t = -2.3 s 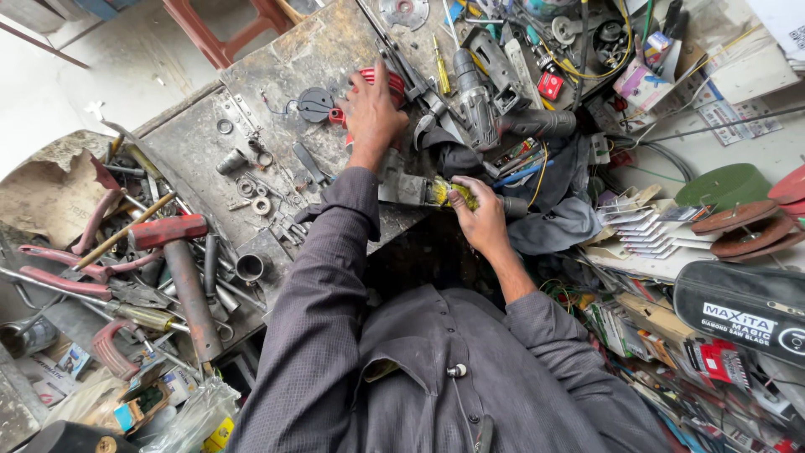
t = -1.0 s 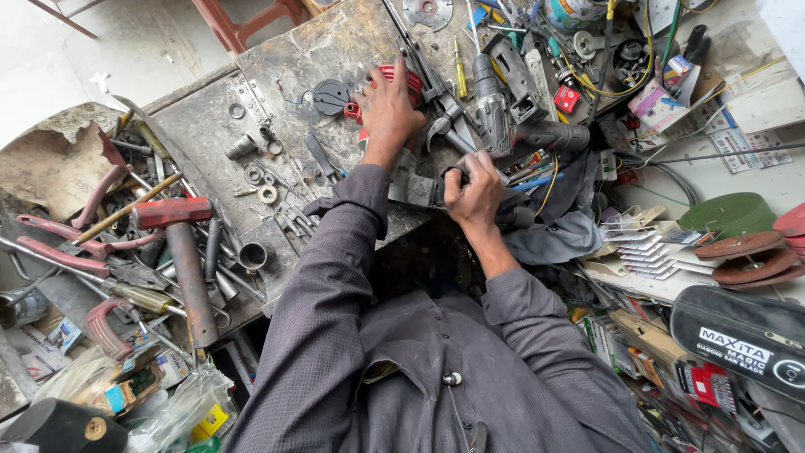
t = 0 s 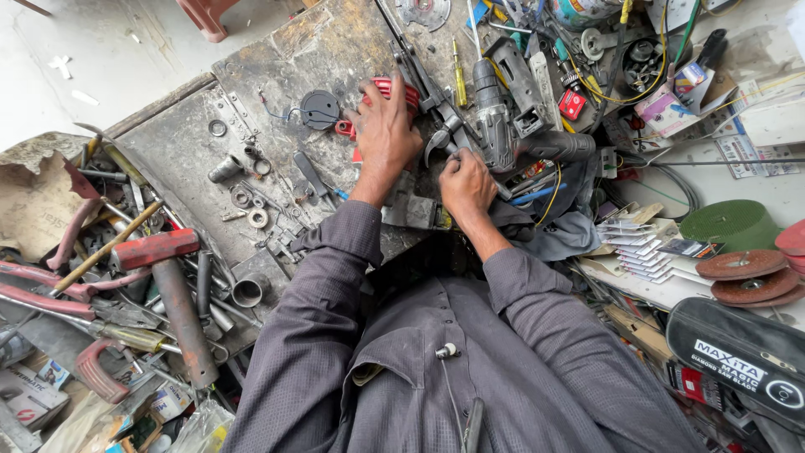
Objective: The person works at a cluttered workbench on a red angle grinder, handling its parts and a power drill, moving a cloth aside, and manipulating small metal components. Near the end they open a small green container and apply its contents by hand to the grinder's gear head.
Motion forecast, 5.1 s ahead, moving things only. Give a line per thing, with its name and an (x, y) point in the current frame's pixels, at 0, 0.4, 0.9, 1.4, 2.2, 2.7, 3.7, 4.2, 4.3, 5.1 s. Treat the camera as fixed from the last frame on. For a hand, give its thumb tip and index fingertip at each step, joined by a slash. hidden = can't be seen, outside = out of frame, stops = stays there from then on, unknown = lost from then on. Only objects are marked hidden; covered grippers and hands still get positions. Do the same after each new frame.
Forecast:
red and yellow power tool (angle grinder): (405, 205) (409, 199) (411, 200) (412, 206) (408, 207) (406, 219) (423, 234) (421, 186) (416, 193) (391, 198)
dark grey cloth: (460, 164) (460, 179) (487, 111) (505, 121) stops
left hand: (407, 132)/(391, 68) (410, 124)/(391, 62) (411, 130)/(390, 65) (414, 127)/(384, 63) (411, 127)/(382, 65) (419, 139)/(386, 78) (437, 204)/(405, 157) (400, 202)/(359, 148) (387, 215)/(340, 167) (374, 292)/(340, 279)
right hand: (456, 159)/(455, 161) (472, 149)/(466, 146) (488, 101)/(488, 86) (456, 198)/(464, 200) (523, 221)/(529, 214) (497, 245)/(511, 222) (492, 260)/(499, 243) (489, 229)/(513, 210) (488, 232)/(511, 213) (502, 231)/(521, 211)

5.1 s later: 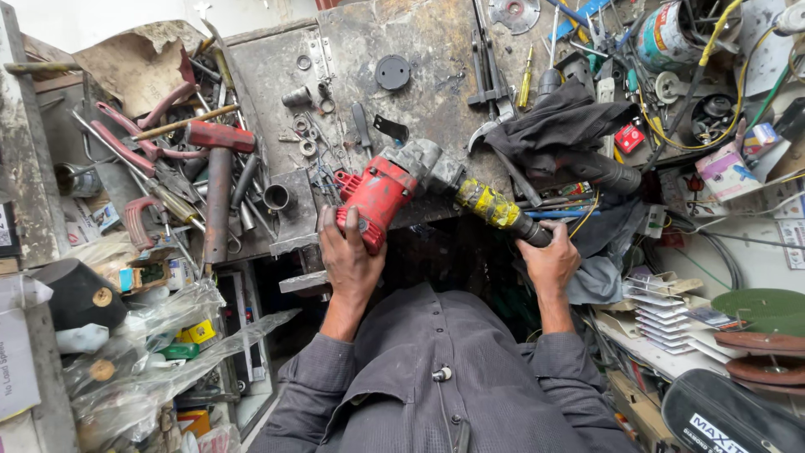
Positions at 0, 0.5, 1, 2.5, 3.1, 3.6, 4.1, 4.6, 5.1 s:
red and yellow power tool (angle grinder): (424, 165) (441, 158) (446, 152) (445, 156) (447, 158) (448, 159) (449, 154) stops
small metal hex key: hidden hidden hidden (487, 176) (497, 177) (505, 164) (507, 156) (508, 155) (532, 150)
left hand: (379, 240)/(353, 208) (390, 227)/(367, 202) (419, 207)/(384, 172) (471, 184)/(479, 146) (471, 184)/(480, 147) (473, 185)/(464, 154) stops
right hand: (520, 238)/(545, 224) (528, 240)/(555, 230) (542, 238)/(565, 236) (497, 194)/(487, 181) (501, 174)/(501, 166) (517, 146)/(504, 158) (520, 130)/(504, 147) (519, 125)/(504, 145) (520, 145)/(521, 148)

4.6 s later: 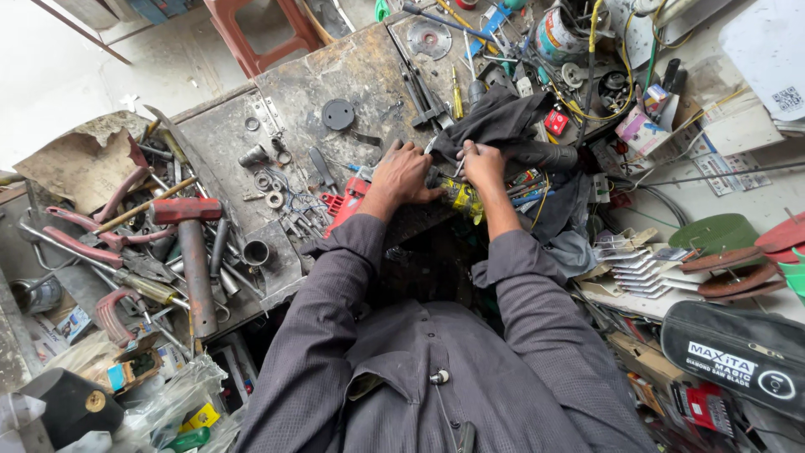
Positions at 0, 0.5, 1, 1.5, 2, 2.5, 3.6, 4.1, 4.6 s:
small metal hex key: (462, 162) (481, 152) (456, 183) (454, 185) (448, 191) (445, 194) (457, 163) (478, 164) (457, 187)
right hand: (463, 133)/(456, 154) (470, 150)/(471, 152) (457, 179)/(459, 176) (461, 187)/(455, 178) (460, 192)/(451, 186) (457, 194)/(448, 187) (462, 135)/(451, 165) (468, 160)/(469, 164) (458, 188)/(453, 179)

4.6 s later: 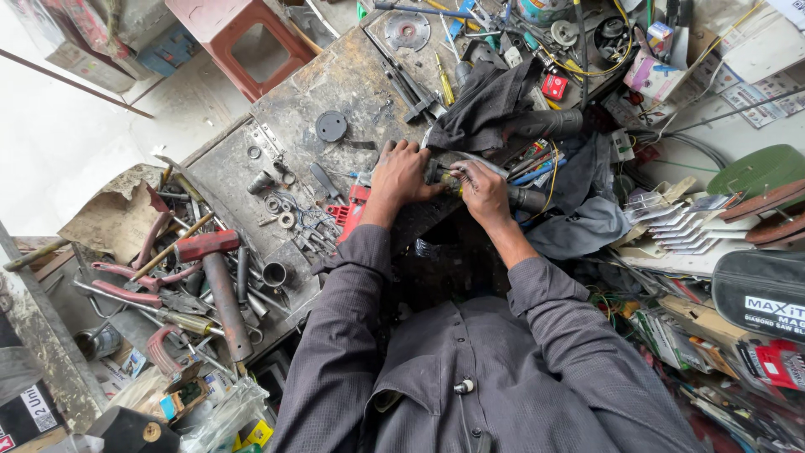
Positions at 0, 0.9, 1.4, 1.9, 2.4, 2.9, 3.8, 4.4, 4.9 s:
dark grey cloth: (482, 107) (482, 107) (482, 107) (482, 107) (480, 90) (524, 139) (483, 147) (447, 154) (447, 148)
right hand: (462, 174)/(455, 166) (453, 167)/(451, 160) (459, 147)/(451, 158) (464, 126)/(470, 116) (499, 94)/(505, 78) (546, 128)/(545, 134) (435, 115)/(460, 129) (439, 108)/(458, 125) (433, 128)/(455, 134)

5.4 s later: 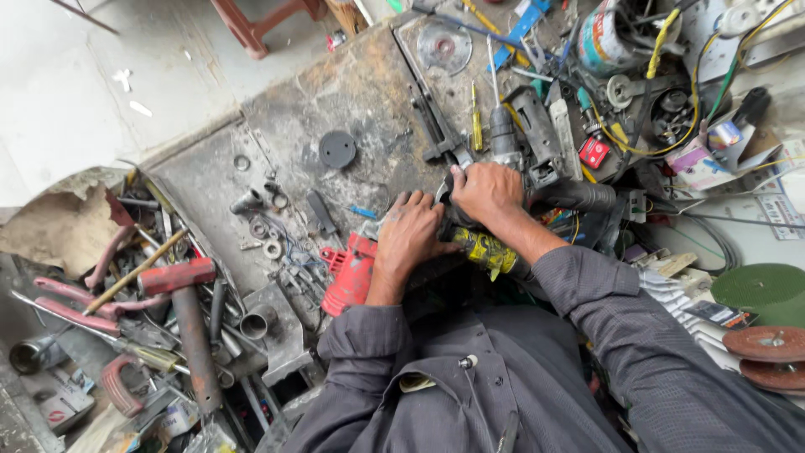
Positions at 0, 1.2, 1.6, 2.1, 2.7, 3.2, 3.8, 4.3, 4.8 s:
dark grey cloth: (459, 208) (542, 146) stops
small metal hex key: hidden hidden (489, 231) (471, 271) (470, 277) (460, 271) (455, 276) (451, 279) (458, 275)
right hand: (453, 169)/(473, 183) (487, 225)/(502, 206) (484, 233)/(484, 228) (462, 266)/(466, 264) (461, 267)/(464, 267) (460, 269)/(459, 268) (464, 273)/(454, 272) (455, 274)/(451, 270) (458, 267)/(455, 261)

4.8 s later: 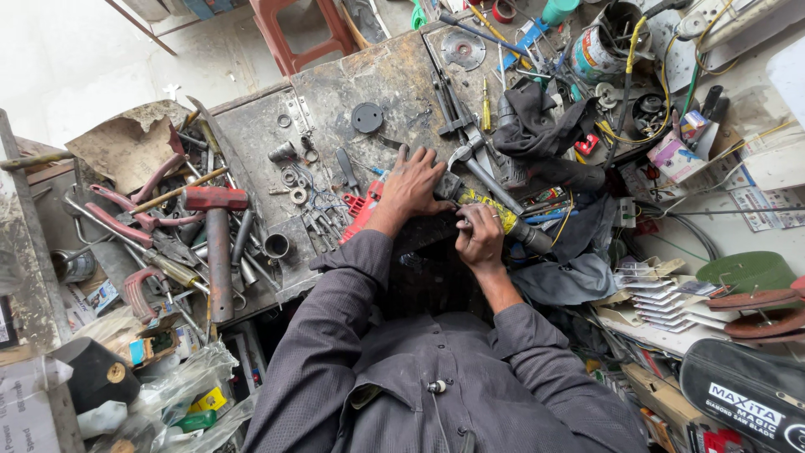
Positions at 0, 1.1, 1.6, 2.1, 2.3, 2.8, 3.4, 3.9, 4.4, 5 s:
red and yellow power tool (angle grinder): (423, 180) (429, 184) (430, 183) (427, 189) (426, 188) (427, 188) (432, 193) stops
dark grey cloth: (541, 125) (541, 125) (517, 208) (458, 202) (458, 198) (459, 198) (504, 199) (470, 210) (469, 193) (477, 192)
left hand: (451, 213)/(438, 171) (462, 214)/(445, 163) (462, 213)/(445, 164) (445, 188)/(442, 169) (444, 181)/(442, 170) (441, 184)/(445, 170) (455, 229)/(450, 178) (443, 208)/(447, 182) (449, 192)/(448, 178) (450, 187)/(447, 179)
right hand: (463, 217)/(461, 211) (500, 147)/(524, 113) (524, 207)/(531, 187) (439, 186)/(458, 200) (446, 179)/(459, 197) (470, 155)/(484, 175) (523, 163)/(521, 179) (471, 195)/(477, 206) (462, 175)/(475, 190) (466, 174)/(479, 192)

